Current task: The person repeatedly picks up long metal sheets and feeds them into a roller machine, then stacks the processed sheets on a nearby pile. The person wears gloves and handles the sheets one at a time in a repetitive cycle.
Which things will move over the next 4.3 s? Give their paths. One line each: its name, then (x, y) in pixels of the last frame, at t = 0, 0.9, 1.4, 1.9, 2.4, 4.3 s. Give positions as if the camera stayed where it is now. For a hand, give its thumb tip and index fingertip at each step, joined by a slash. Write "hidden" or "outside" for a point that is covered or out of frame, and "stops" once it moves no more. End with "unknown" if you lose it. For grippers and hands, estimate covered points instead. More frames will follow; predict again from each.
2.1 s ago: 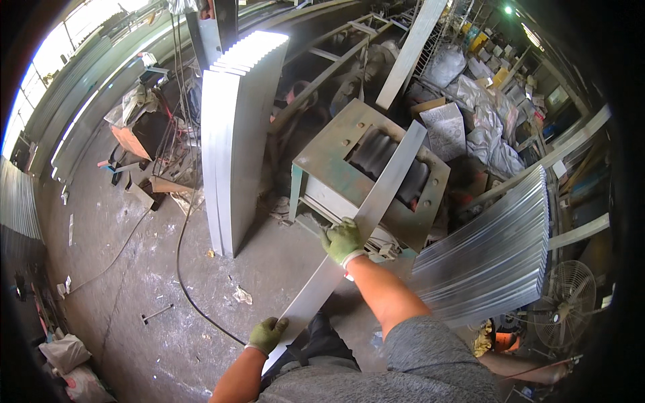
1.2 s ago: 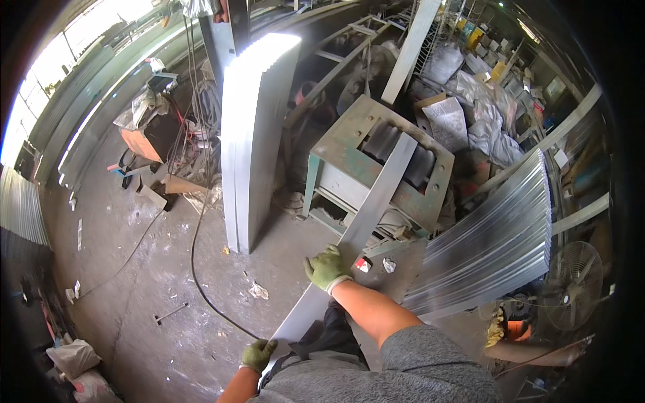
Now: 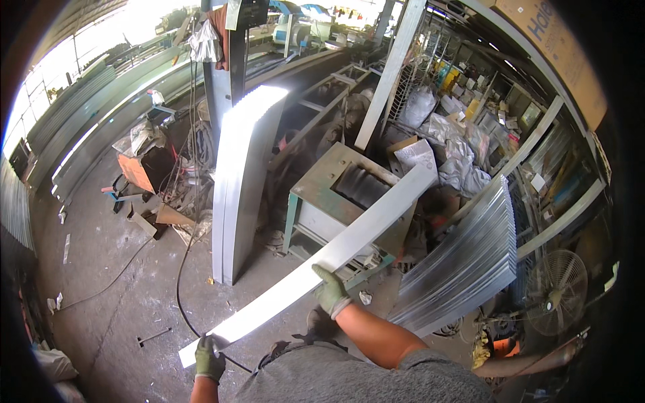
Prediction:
long flat silver metal bar: (311, 274) (193, 160) (164, 135) (222, 127) (254, 143) hidden
left hand: (223, 353)/(215, 336) (217, 201)/(188, 172) (180, 135)/(159, 118) (227, 146)/(209, 130) (248, 155)/(246, 147) (193, 286)/(193, 285)
right hand: (316, 265)/(311, 263) (318, 271)/(313, 270) (354, 278)/(355, 281) (344, 266)/(345, 267) (347, 270)/(348, 273) (335, 281)/(341, 287)

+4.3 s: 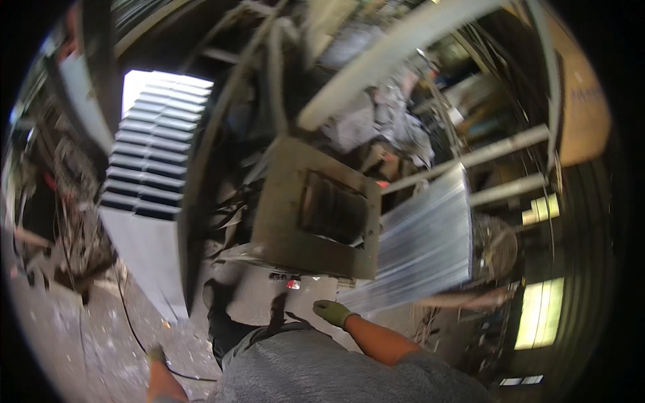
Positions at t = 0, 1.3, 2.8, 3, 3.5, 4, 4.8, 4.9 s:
long flat silver metal bar: hidden (407, 289) (312, 312) (303, 299) (299, 270) (302, 274) (276, 324) (274, 326)
left hand: (161, 347)/(158, 343) (198, 343)/(198, 349) (264, 390)/(258, 384) outside/(252, 396) (283, 396)/(269, 392) (286, 402)/(276, 401) outside outside
right hand: (314, 309)/(315, 305) (413, 278)/(425, 283) (334, 280)/(317, 271) (316, 269)/(299, 264) (305, 242)/(292, 241) (300, 240)/(289, 245) (278, 329)/(275, 320) (277, 334)/(275, 326)

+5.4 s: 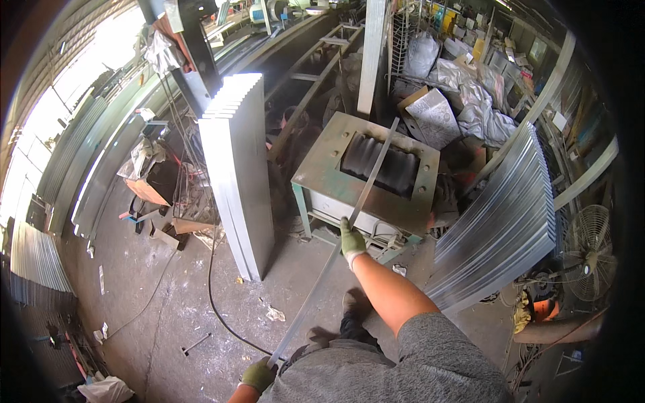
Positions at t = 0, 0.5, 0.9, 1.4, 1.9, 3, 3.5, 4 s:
long flat silver metal bar: (340, 244) (375, 160) (389, 127) (383, 139) (360, 208) (370, 205) (372, 204) (362, 234)
left hand: (275, 365)/(271, 364) (333, 258)/(324, 265) (359, 193)/(352, 193) (347, 223)/(335, 230) (304, 336)/(298, 336) (321, 301)/(314, 313) (326, 297)/(317, 309) (309, 332)/(302, 342)
right hand: (341, 217)/(346, 228) (382, 257)/(372, 268) (415, 314)/(415, 323) (384, 292)/(381, 304) (356, 237)/(353, 241) (365, 181)/(373, 171) (367, 177)/(374, 167) (356, 213)/(365, 197)

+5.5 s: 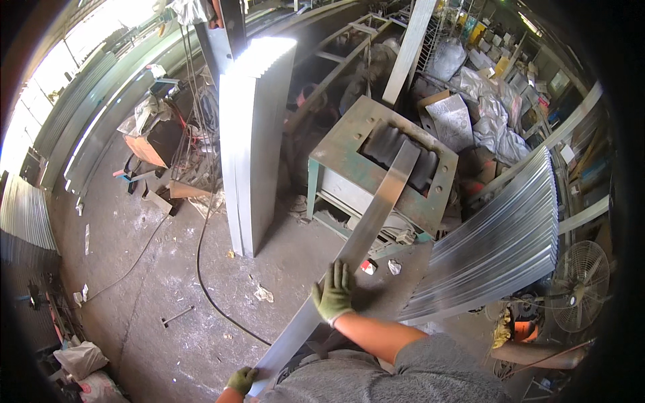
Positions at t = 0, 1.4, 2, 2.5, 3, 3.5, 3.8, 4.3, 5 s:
long flat silver metal bar: (341, 268) (404, 147) (412, 151) (410, 147) (403, 156) (404, 155) (404, 160) (387, 201) (350, 257)
left hand: (257, 370)/(254, 374) (376, 210)/(359, 217) (393, 206)/(377, 209) (378, 215)/(374, 213) (369, 226)/(351, 234) (375, 229)/(356, 238) (374, 235)/(356, 245) (338, 291)/(323, 295) (271, 371)/(263, 373)
right hand: (313, 285)/(333, 262) (384, 171)/(386, 167) (395, 169)/(400, 164) (389, 173)/(393, 169) (379, 188)/(383, 183) (389, 162)/(389, 155) (388, 166)/(389, 161) (362, 217)/(363, 213) (295, 326)/(292, 313)

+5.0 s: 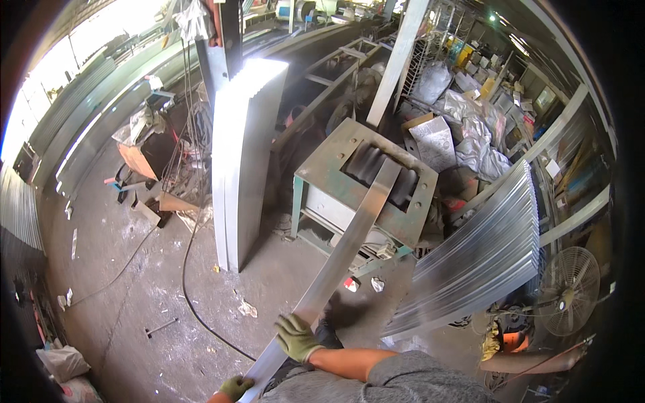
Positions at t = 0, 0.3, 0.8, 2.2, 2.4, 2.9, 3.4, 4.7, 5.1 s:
long flat silver metal bar: (333, 272) (340, 257) (366, 208) (327, 254) (349, 231) (382, 153) (397, 141) (340, 252) (360, 221)
left hand: (254, 383)/(247, 385) (265, 357)/(261, 361) (308, 312)/(301, 300) (248, 369)/(243, 361) (274, 336)/(269, 331) (337, 222)/(327, 227) (354, 206)/(346, 206) (251, 372)/(248, 362) (299, 317)/(292, 315)
right hand: (278, 337)/(275, 324) (301, 302)/(302, 293) (332, 221)/(342, 229) (266, 312)/(277, 312) (301, 267)/(304, 264) (385, 310)/(385, 307) (380, 317)/(376, 319) (316, 282)/(321, 270) (349, 205)/(351, 202)

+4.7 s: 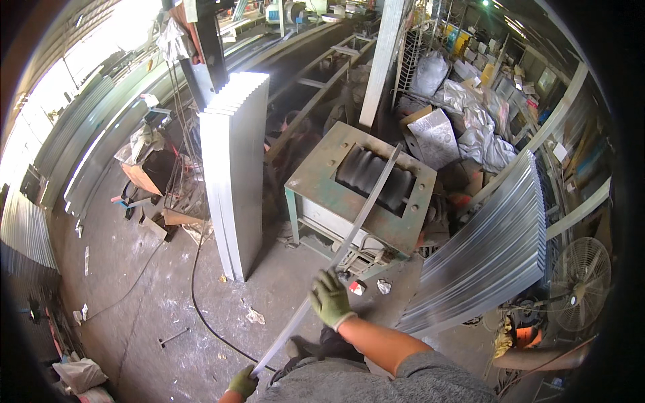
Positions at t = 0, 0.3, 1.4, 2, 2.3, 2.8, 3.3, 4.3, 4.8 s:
long flat silver metal bar: (338, 259) (355, 228) (349, 247) (320, 294) (323, 284) (368, 199) (389, 158) (386, 168) (374, 191)
left hand: (257, 377)/(254, 369) (297, 327)/(291, 324) (281, 340)/(278, 346) (237, 393)/(237, 395) (246, 378)/(245, 381) (319, 286)/(304, 289) (358, 212)/(346, 215) (365, 218)/(349, 225) (342, 261)/(328, 268)
right hand: (312, 292)/(316, 280) (343, 212)/(346, 209) (329, 249)/(332, 243) (275, 331)/(277, 323) (288, 306)/(292, 297) (338, 235)/(342, 221) (368, 198)/(371, 189) (356, 175)/(360, 179) (337, 215)/(341, 217)

